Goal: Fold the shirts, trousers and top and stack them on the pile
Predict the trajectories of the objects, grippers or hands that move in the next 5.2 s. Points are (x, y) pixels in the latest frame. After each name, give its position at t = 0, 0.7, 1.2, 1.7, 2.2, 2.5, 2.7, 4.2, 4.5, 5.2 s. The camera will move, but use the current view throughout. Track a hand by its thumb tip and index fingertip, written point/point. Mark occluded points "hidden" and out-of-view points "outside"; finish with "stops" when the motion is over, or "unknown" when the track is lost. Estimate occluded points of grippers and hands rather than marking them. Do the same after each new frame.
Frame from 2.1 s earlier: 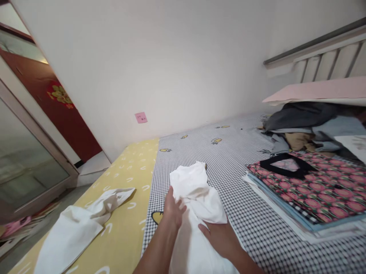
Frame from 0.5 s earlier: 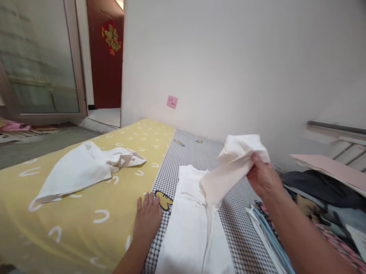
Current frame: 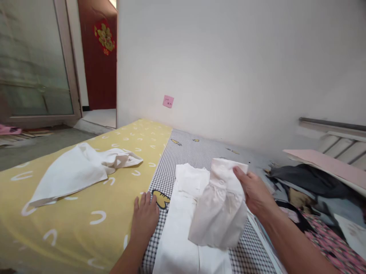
white blouse with bow: (196, 225) (191, 221) (188, 219) (186, 216) (187, 225) (192, 233) (194, 237) (193, 205) stops
left hand: (154, 204)/(155, 196) (154, 204)/(154, 196) (154, 203)/(153, 195) (152, 204)/(153, 195) (155, 202)/(154, 195) (155, 213)/(157, 200) (150, 257)/(163, 247) (180, 194)/(176, 191) (185, 191)/(181, 188) unknown
right hand: (229, 165)/(230, 167) (214, 176)/(217, 174) unknown

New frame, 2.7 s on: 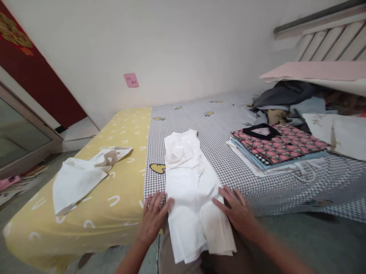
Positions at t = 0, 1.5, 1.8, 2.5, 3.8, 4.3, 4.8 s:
white blouse with bow: (191, 183) (185, 163) stops
left hand: (163, 207)/(170, 198) (171, 160)/(169, 160) (173, 156)/(171, 156) unknown
right hand: (228, 205)/(213, 199) (200, 156)/(198, 155) (202, 164)/(201, 158) (187, 161)/(186, 154) (194, 157)/(193, 160) (195, 154)/(193, 152) unknown

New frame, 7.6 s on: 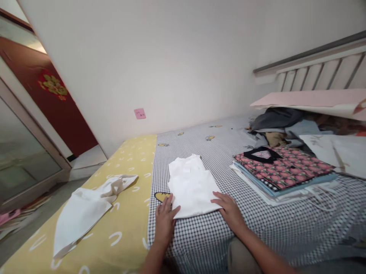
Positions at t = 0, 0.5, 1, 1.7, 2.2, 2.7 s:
white blouse with bow: (192, 187) (194, 216) (191, 214) (189, 190) stops
left hand: (170, 218)/(180, 208) (171, 262)/(181, 250) (174, 251)/(181, 244) (172, 174)/(170, 176) (165, 178)/(162, 180) (167, 195)/(155, 196)
right hand: (223, 208)/(211, 201) (234, 238)/(223, 237) (235, 229)/(230, 231) (193, 165)/(194, 165) (186, 181)/(179, 173) unknown

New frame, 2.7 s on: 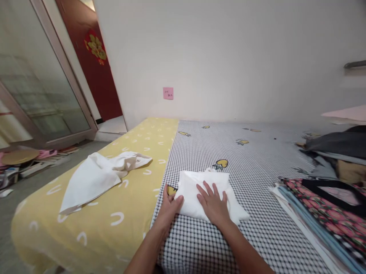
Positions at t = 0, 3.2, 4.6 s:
white blouse with bow: (206, 196) (223, 214) (214, 211)

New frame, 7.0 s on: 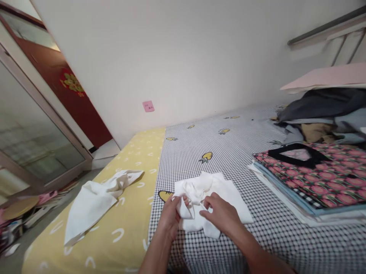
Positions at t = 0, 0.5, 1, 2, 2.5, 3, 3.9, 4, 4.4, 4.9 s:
left hand: (181, 196)/(180, 194) (177, 202)/(171, 201) (181, 203)/(177, 200) (180, 209)/(175, 201) (181, 207)/(177, 200) (188, 191)/(191, 182) (176, 188)/(181, 192) (169, 185)/(174, 189) (186, 197)/(188, 199) (176, 195)/(175, 202)
right hand: (204, 209)/(207, 209) (219, 195)/(218, 203) (219, 187)/(219, 184) (220, 183)/(214, 183) (227, 190)/(218, 183) (208, 202)/(206, 199) (205, 208)/(199, 205) (206, 208)/(200, 205) (207, 208)/(196, 201) (203, 206)/(198, 204)

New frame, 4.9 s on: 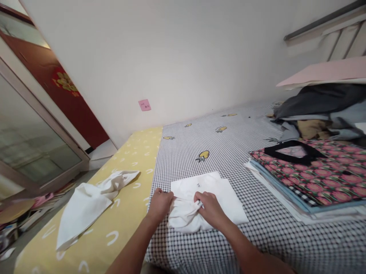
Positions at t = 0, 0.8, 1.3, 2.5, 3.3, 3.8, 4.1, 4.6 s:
left hand: (172, 195)/(171, 202) (187, 218)/(190, 217) (188, 219)/(196, 212) (185, 220)/(191, 215) (190, 215)/(194, 207) (196, 202)/(192, 188) (173, 202)/(177, 196) (193, 216)/(190, 205)
right hand: (200, 206)/(194, 204) (207, 207)/(208, 206) (214, 200)/(205, 185) (204, 200)/(200, 202) (206, 197)/(206, 200) (209, 197)/(205, 199) (215, 195)/(210, 195) (199, 197)/(191, 198)

